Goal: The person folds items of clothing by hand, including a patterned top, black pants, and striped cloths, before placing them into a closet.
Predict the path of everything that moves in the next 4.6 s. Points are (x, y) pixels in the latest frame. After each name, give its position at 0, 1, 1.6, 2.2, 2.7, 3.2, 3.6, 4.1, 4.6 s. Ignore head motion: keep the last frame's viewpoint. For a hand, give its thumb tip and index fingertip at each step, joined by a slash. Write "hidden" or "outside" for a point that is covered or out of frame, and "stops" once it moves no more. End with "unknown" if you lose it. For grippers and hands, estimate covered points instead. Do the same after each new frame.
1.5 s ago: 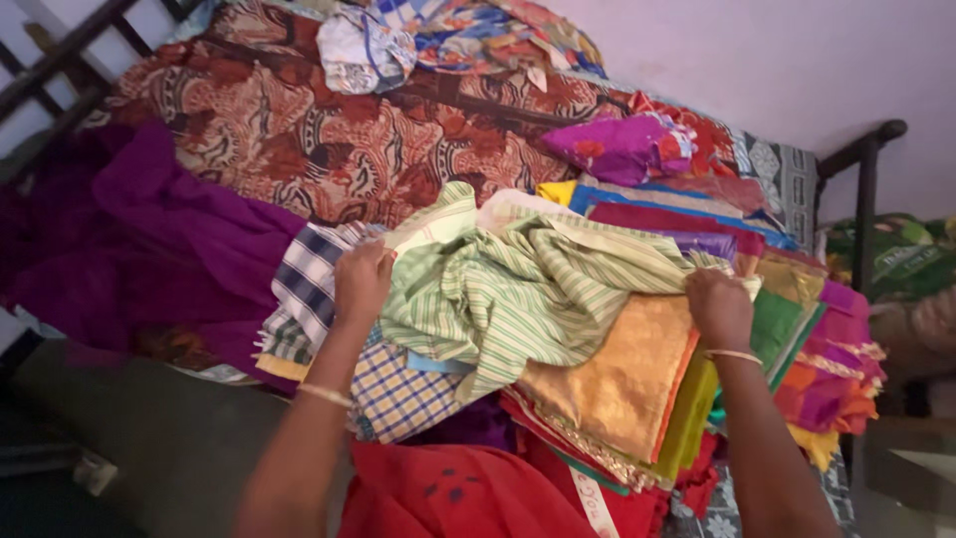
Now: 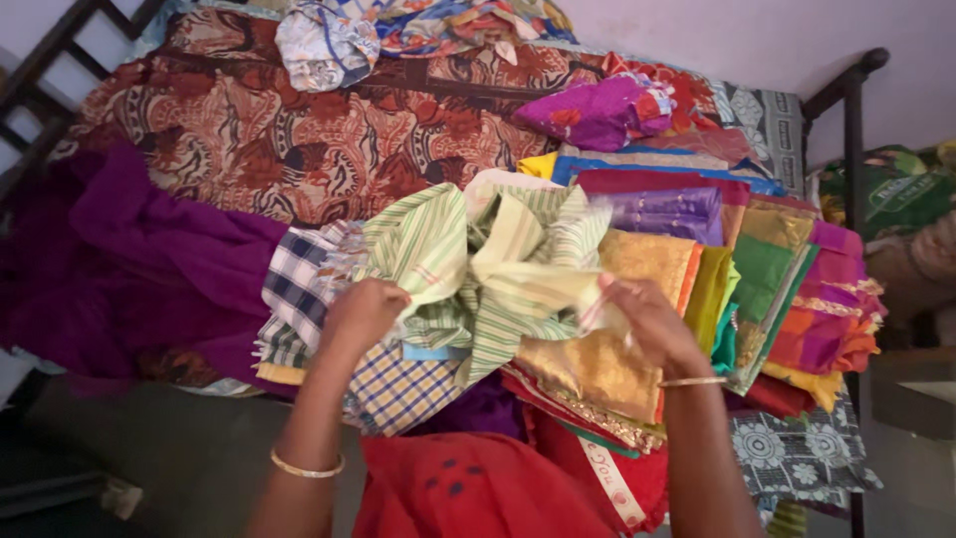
green striped cloth: (485, 276) (465, 276) (469, 298) (418, 139) (429, 272) (426, 322) (376, 282) (225, 68) (341, 198)
left hand: (407, 299)/(404, 289) (421, 349)/(422, 334) (415, 390)/(422, 382) (122, 79)/(104, 47) (271, 318)/(283, 300) (242, 424)/(255, 405) (96, 320)/(96, 307) outside (9, 239)/(4, 237)
right hand: (606, 277)/(588, 300) (446, 347)/(426, 355) (506, 235)/(527, 225) outside (550, 346)/(558, 353) (473, 249)/(487, 242) (510, 104)/(524, 104) outside (580, 266)/(581, 260)

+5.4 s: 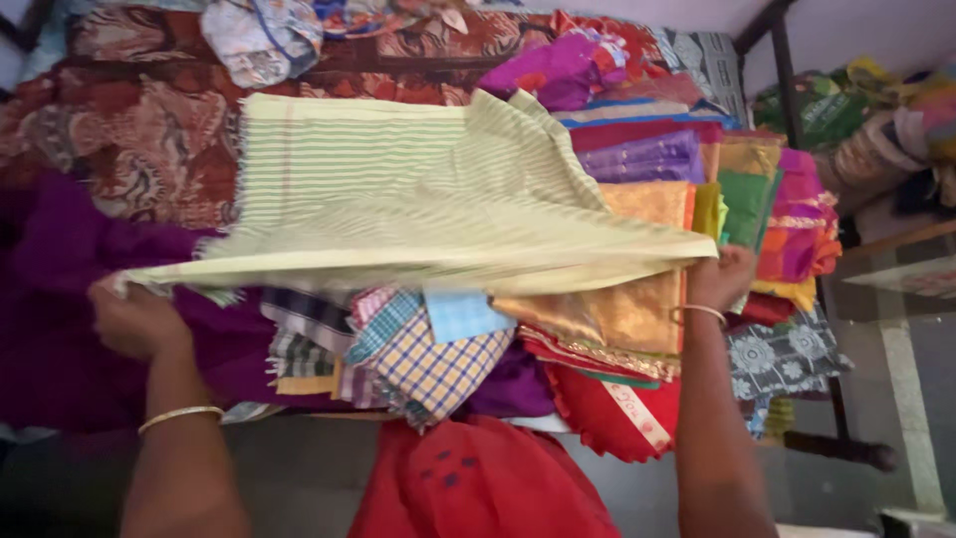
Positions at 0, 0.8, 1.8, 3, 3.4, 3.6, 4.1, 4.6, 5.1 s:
green striped cloth: (426, 202) (417, 75) (371, 254) (380, 230) (421, 68) outside outside (531, 343) (511, 309)
left hand: (139, 284)/(127, 277) outside (312, 315)/(302, 294) (262, 222)/(259, 205) (101, 15)/outside outside outside (384, 454)/(397, 436) (404, 333)/(414, 329)
right hand: (708, 250)/(717, 250) (856, 90)/(842, 83) (348, 271)/(332, 250) (514, 298)/(518, 279) outside outside outside (768, 434)/(748, 416) (680, 328)/(668, 331)

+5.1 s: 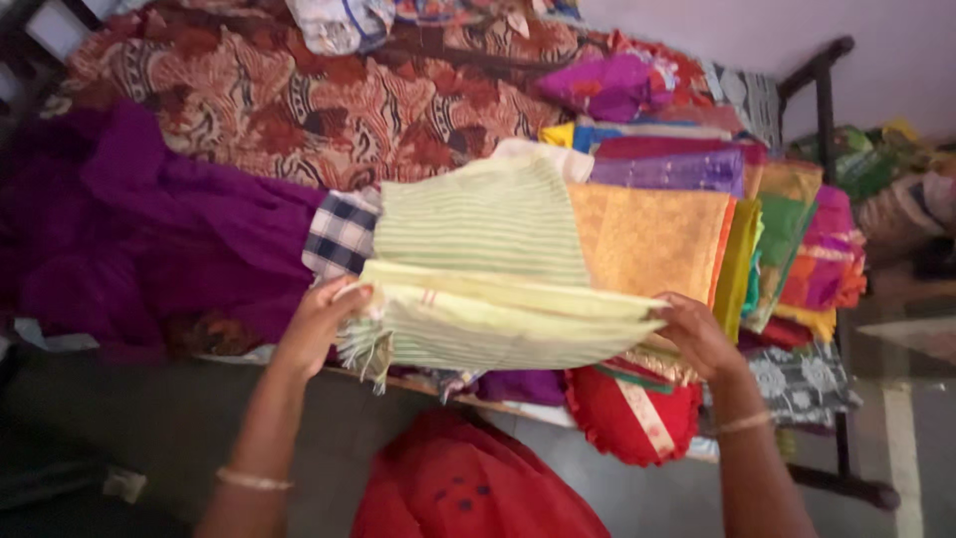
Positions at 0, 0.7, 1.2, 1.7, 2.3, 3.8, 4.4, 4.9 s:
green striped cloth: (485, 276) (482, 243) (480, 244) (521, 237) (502, 235) (413, 233) (429, 224) (449, 220)
left hand: (368, 293)/(380, 290) (355, 282)/(328, 281) (369, 301)/(373, 307) (385, 268)/(389, 261) (385, 191)/(384, 202) (459, 321)/(447, 282) (420, 242)/(433, 255) (405, 281)/(404, 294)
right hand: (661, 308)/(648, 311) (585, 268)/(617, 253) (565, 330)/(550, 293) (711, 310)/(690, 279) (638, 242)/(637, 249) (390, 319)/(388, 274) (471, 261)/(475, 256) (470, 233)/(474, 201)

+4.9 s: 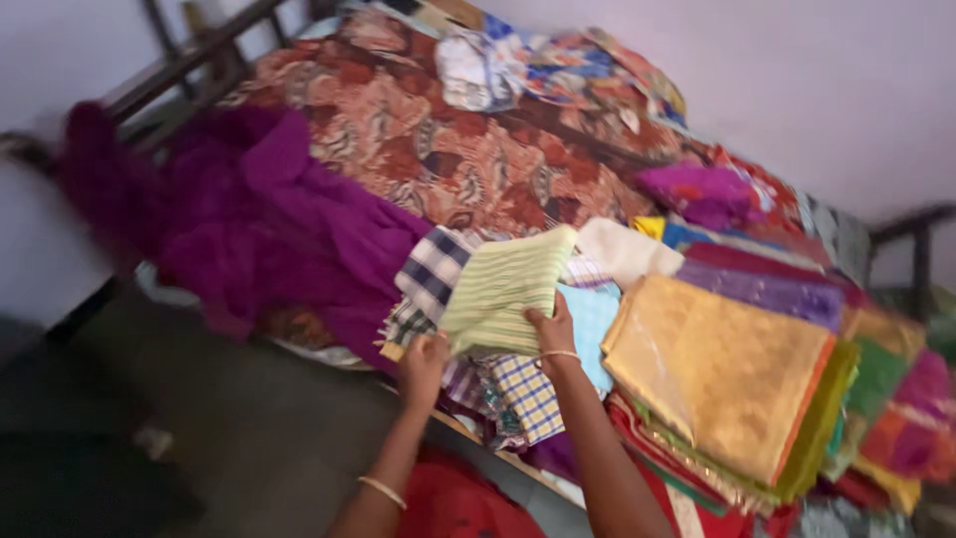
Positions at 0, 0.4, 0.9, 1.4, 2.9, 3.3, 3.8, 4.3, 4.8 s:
green striped cloth: (508, 291) (334, 475) outside outside outside outside hidden hidden hidden
left hand: (445, 334)/(438, 346) (312, 440)/(348, 406) outside outside outside outside outside outside (311, 497)/(327, 452)
right hand: (524, 310)/(535, 282) outside/(339, 496) outside outside outside outside outside outside (349, 507)/(381, 485)

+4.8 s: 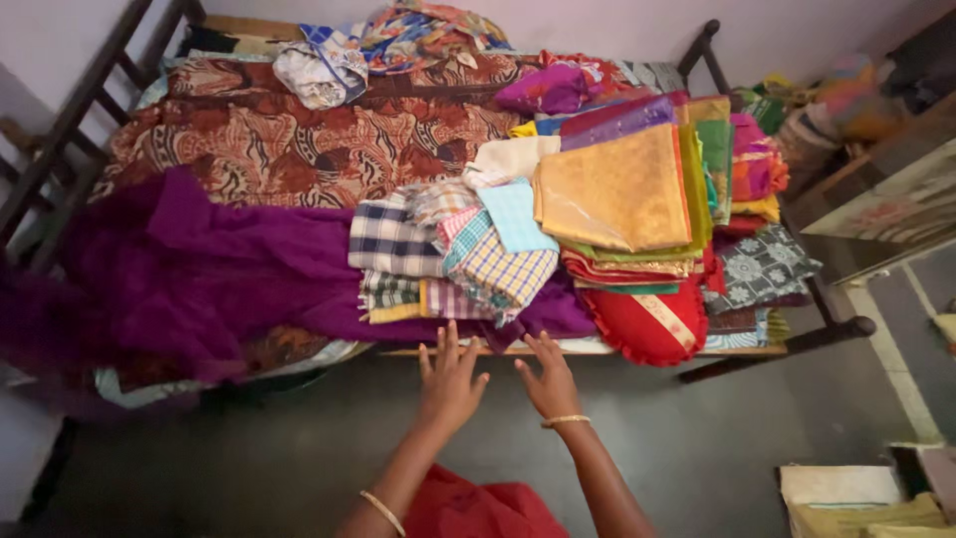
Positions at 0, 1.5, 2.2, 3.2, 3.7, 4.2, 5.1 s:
light blue checked cloth: (515, 217) (491, 204) (493, 167) (479, 98) (487, 62) (482, 170) (465, 173)
left hand: (485, 375)/(473, 338) (488, 172)/(472, 162) (448, 142)/(444, 140) (487, 79)/(485, 77) (386, 37)/(389, 29) (469, 215)/(472, 204) (392, 192)/(402, 197)
right hand: (517, 366)/(528, 337) (492, 103)/(494, 100) (520, 168)/(516, 171) (485, 75)/(478, 88) outside (577, 163)/(566, 159) (395, 165)/(402, 173)

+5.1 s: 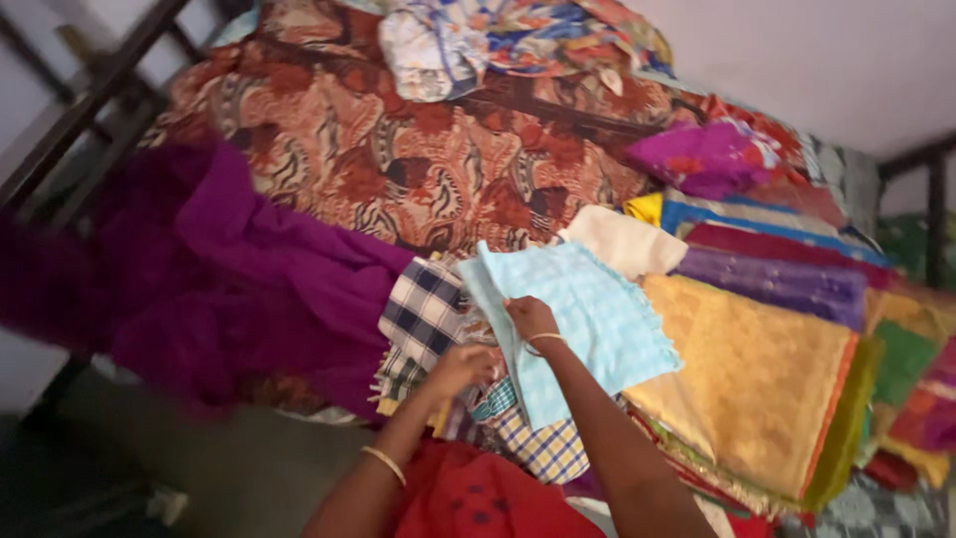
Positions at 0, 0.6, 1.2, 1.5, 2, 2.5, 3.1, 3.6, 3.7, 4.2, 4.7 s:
light blue checked cloth: (575, 321) (600, 303) (665, 201) (553, 297) (559, 315) (531, 306) (520, 307) (519, 317) (522, 317) (570, 302) (582, 300)
left hand: (491, 358)/(498, 357) (486, 283)/(469, 272) (449, 174)/(440, 178) (404, 349)/(395, 348) (505, 344)/(499, 310) (584, 396)/(595, 370) (534, 373)/(527, 372) (417, 356)/(417, 360) (420, 359)/(417, 368) (600, 285)/(602, 273) (633, 353)/(638, 347)
right hand: (501, 302)/(505, 306) (753, 348)/(743, 341) (867, 261)/(876, 255) (701, 364)/(694, 360) (739, 374)/(744, 364) (576, 295)/(569, 283) (580, 334)/(579, 329) (617, 355)/(638, 329) (618, 357)/(638, 334) (615, 360)/(630, 330) (636, 334)/(632, 328)

